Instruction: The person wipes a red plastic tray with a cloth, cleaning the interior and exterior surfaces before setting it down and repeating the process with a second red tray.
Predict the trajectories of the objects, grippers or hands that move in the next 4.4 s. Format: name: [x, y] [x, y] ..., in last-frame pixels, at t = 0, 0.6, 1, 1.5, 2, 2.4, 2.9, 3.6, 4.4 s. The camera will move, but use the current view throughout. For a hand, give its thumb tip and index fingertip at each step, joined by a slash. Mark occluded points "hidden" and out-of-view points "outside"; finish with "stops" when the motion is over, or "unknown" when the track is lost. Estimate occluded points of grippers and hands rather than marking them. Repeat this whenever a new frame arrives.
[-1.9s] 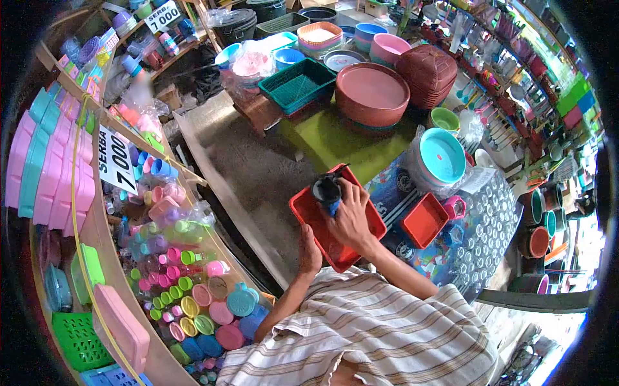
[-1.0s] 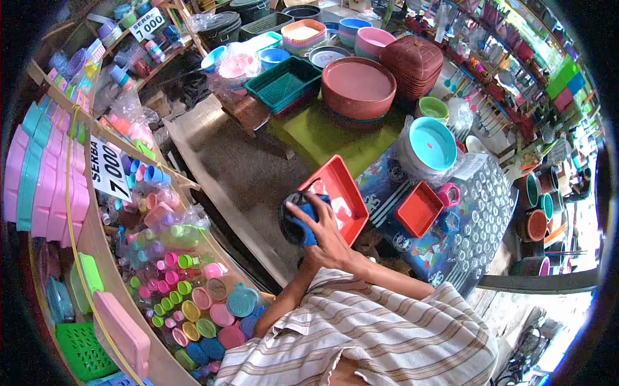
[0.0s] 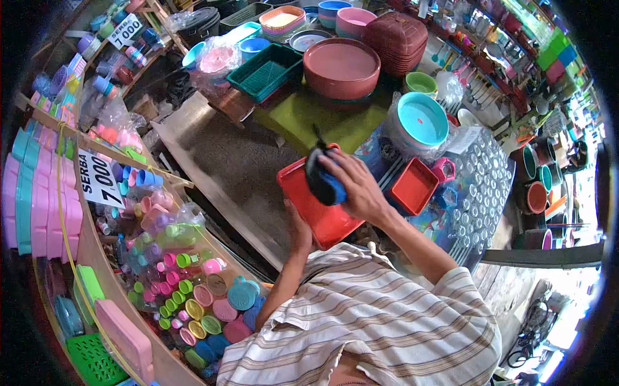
red plastic tray: [322, 197] [333, 203] [331, 209] [313, 195] [328, 197] [320, 209] [275, 192] [355, 198] [360, 202]
blue and black cloth: [325, 178] [325, 195] [327, 191] [324, 221] [370, 186] [373, 167] [317, 230] [315, 209] [326, 199]
left hand: [286, 201]/[291, 190] [293, 204]/[298, 188] [297, 200]/[297, 189] [292, 200]/[287, 188] [297, 199]/[292, 179] [275, 196]/[288, 188] [237, 194]/[256, 181] [322, 213]/[316, 193] [328, 212]/[322, 188]
right hand: [336, 194]/[323, 156] [324, 228]/[302, 195] [338, 209]/[327, 181] [330, 236]/[326, 215] [350, 190]/[351, 180] [358, 169]/[355, 162] [335, 248]/[312, 209] [306, 244]/[284, 201] [315, 219]/[306, 177]

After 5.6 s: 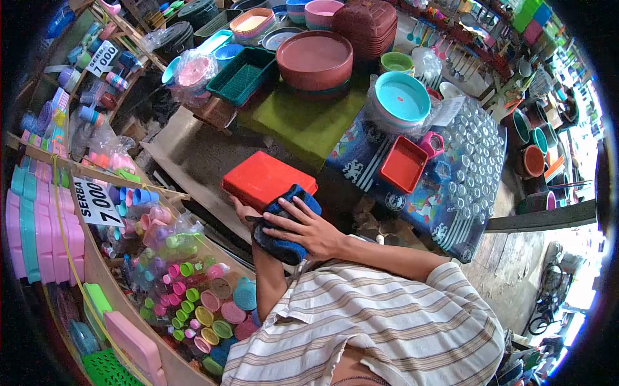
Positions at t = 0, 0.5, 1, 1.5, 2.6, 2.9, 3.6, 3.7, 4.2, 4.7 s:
red plastic tray: [269, 185] [277, 184] [319, 201] [317, 187] [405, 173] [408, 168] [405, 164] stops
blue and black cloth: [286, 227] [304, 190] [298, 149] [306, 193] [440, 198] [427, 200] [426, 203] [418, 209] [369, 211] [331, 219]
left hand: [243, 191]/[262, 174] [243, 187]/[265, 169] [269, 189]/[292, 171] [323, 203]/[311, 180] [406, 171]/[408, 155] [401, 159]/[402, 154] [391, 175]/[389, 161] [390, 180]/[388, 166] [349, 211]/[344, 204] [314, 217]/[313, 219]
right hand: [302, 259]/[265, 231] [313, 211]/[294, 170] [311, 169]/[284, 137] [308, 222]/[293, 175] [435, 190]/[432, 194] [422, 190]/[420, 192] [425, 194]/[423, 199] [416, 200]/[416, 206] [368, 212]/[368, 214] [330, 220]/[332, 220]

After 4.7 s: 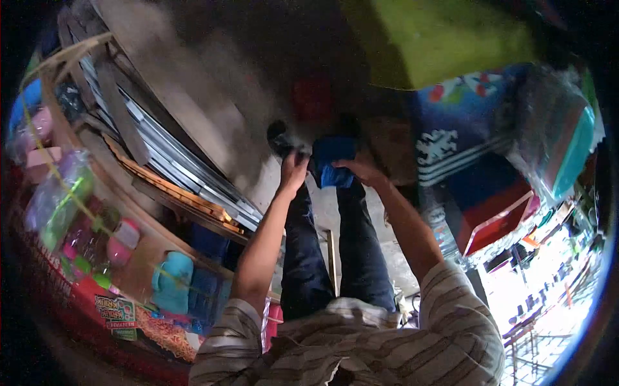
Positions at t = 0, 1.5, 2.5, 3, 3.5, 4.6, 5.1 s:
red plastic tray: [312, 99] [307, 101] [294, 156] [354, 269] outside outside outside
blue and black cloth: [334, 161] [330, 94] [326, 141] outside hidden outside hidden
left hand: [308, 154]/[304, 148] [294, 108]/[291, 107] [270, 155]/[269, 145] [304, 272]/[282, 236] outside [302, 373]/outside outside
right hand: [332, 169]/[335, 157] [323, 96]/[338, 92] [325, 141]/[331, 132] outside unknown

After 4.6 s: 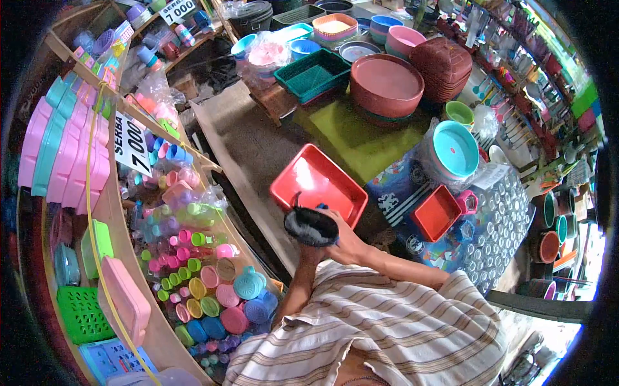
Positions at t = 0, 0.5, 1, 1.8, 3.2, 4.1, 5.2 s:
red plastic tray: [318, 190] [340, 190] [308, 195] [331, 203] [328, 198] [315, 207] [354, 220]
blue and black cloth: [311, 226] [301, 205] [343, 226] [321, 196] [355, 188] [353, 190] [380, 196]
left hand: [338, 233]/[323, 210] [323, 217]/[306, 196] [273, 202]/[278, 187] [300, 201]/[287, 182] [336, 207]/[332, 185] [277, 215]/[287, 204] [341, 213]/[346, 201]
right hand: [314, 242]/[309, 213] [305, 226]/[303, 181] [355, 237]/[339, 220] [324, 219]/[303, 192] [331, 195]/[333, 187] [340, 194]/[336, 171] [361, 213]/[367, 179]

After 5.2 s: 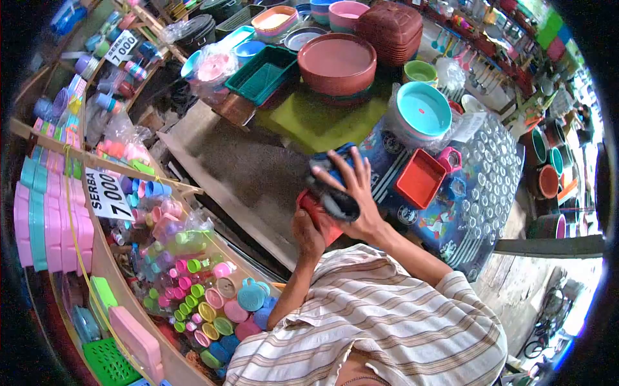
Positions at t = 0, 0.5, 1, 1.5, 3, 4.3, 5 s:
red plastic tray: [321, 214] [336, 172] [333, 163] [365, 187] [360, 216] [371, 202] [411, 211]
blue and black cloth: [335, 186] [367, 209] [359, 226] [379, 201] [403, 168] [394, 198] [453, 196]
left hand: [304, 211]/[310, 196] [323, 194]/[336, 184] [322, 182]/[332, 166] [343, 190]/[355, 178] [324, 188]/[340, 182] [373, 215]/[371, 192] [412, 228]/[420, 218]
right hand: [322, 208]/[314, 173] [354, 224]/[355, 183] [354, 248]/[354, 205] [358, 233]/[370, 182] [399, 193]/[397, 149] [384, 217]/[398, 175] [446, 209]/[444, 197]

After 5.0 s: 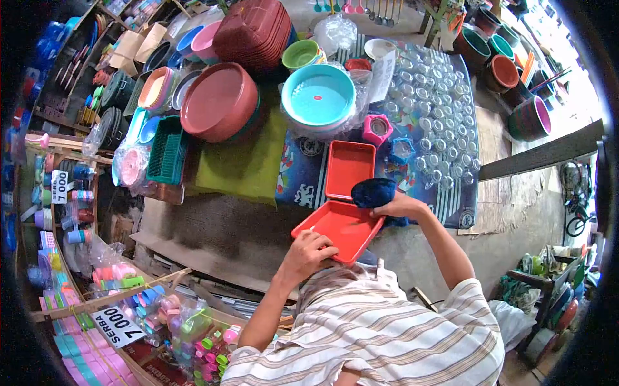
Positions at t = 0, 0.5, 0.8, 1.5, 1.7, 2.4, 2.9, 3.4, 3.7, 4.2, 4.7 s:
red plastic tray: [339, 230] [352, 176] [351, 171] [346, 168] stops
red plastic tray: hidden hidden hidden [302, 234] [302, 234] [302, 234] [304, 236] [300, 240] [297, 251] [240, 256] [214, 245]
blue and black cloth: [375, 195] [390, 186] [388, 184] [350, 204] [323, 212] [315, 239] [308, 218] [306, 223] [302, 229] [242, 230] [242, 196]
left hand: [330, 265]/[334, 253] [329, 189]/[334, 173] [330, 182]/[334, 168] [321, 195]/[320, 184] [307, 217]/[303, 208] [301, 252]/[302, 250] [303, 247]/[306, 247] [291, 248]/[295, 248] [282, 261]/[290, 257] [228, 268]/[240, 260] [195, 263]/[198, 259]
right hand: [371, 216]/[365, 200] [375, 191]/[379, 184] [376, 185]/[379, 181] [341, 213]/[344, 202] [319, 221]/[318, 209] [315, 243]/[314, 233] [309, 227]/[309, 217] [305, 230]/[308, 221] [302, 238]/[300, 228] [239, 238]/[240, 234] [233, 202]/[241, 195]

